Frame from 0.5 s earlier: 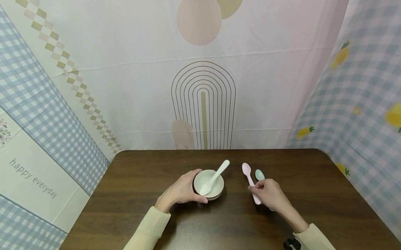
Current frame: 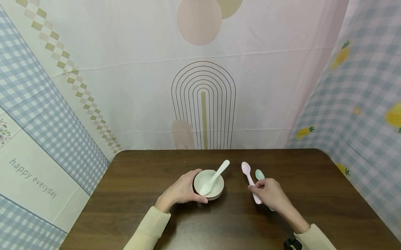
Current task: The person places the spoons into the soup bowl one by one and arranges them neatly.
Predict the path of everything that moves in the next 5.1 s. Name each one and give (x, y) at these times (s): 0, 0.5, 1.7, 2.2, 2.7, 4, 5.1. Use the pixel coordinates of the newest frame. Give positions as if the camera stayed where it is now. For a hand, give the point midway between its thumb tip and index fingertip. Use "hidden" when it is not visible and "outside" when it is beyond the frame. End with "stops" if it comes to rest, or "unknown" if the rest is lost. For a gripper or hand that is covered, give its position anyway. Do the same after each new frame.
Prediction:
pink plastic spoon: (251, 183) (250, 181) (248, 181) (247, 182) (245, 182) (243, 182) (241, 182)

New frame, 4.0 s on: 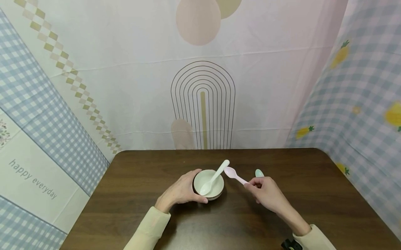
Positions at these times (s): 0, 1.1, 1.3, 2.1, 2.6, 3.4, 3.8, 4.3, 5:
pink plastic spoon: (243, 182) (240, 182) (240, 182) (237, 183) (235, 183) (232, 182) (231, 182) (228, 183) (225, 183)
right hand: (246, 188) (245, 187) (245, 187) (242, 187) (240, 187) (237, 185) (237, 185) (234, 185) (232, 185)

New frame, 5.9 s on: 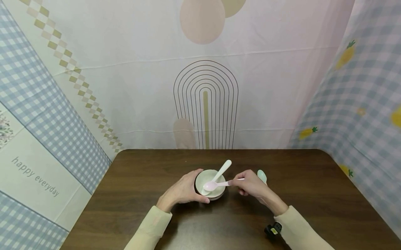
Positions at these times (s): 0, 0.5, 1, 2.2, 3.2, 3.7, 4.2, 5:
right hand: (232, 186) (231, 186) (230, 186) (229, 185) (227, 180) stops

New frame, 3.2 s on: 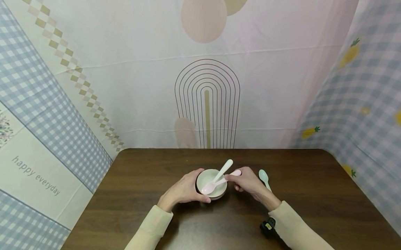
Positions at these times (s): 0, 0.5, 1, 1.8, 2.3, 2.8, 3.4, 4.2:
right hand: (228, 179) (228, 179) (228, 177) (227, 176) (227, 178) (230, 180) (234, 182) (243, 187)

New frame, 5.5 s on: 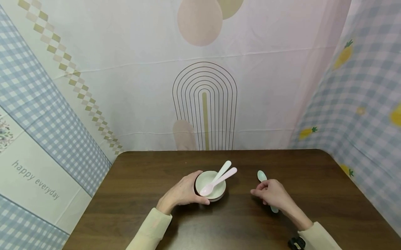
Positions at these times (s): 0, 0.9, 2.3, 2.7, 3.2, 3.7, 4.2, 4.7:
right hand: (255, 192) (265, 193) (271, 198) (271, 199) (271, 200) stops

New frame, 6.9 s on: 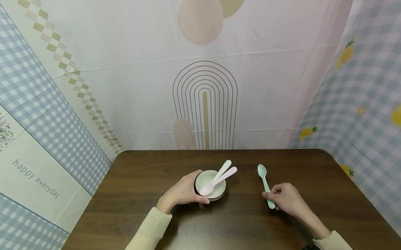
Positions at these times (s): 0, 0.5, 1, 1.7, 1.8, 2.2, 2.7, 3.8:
mint green plastic spoon: (266, 186) (262, 185) (259, 185) (256, 186) (256, 186) (255, 187) (253, 187) (247, 190)
right hand: (267, 197) (263, 196) (260, 197) (258, 198) (257, 198) (257, 199) (254, 199) (251, 201)

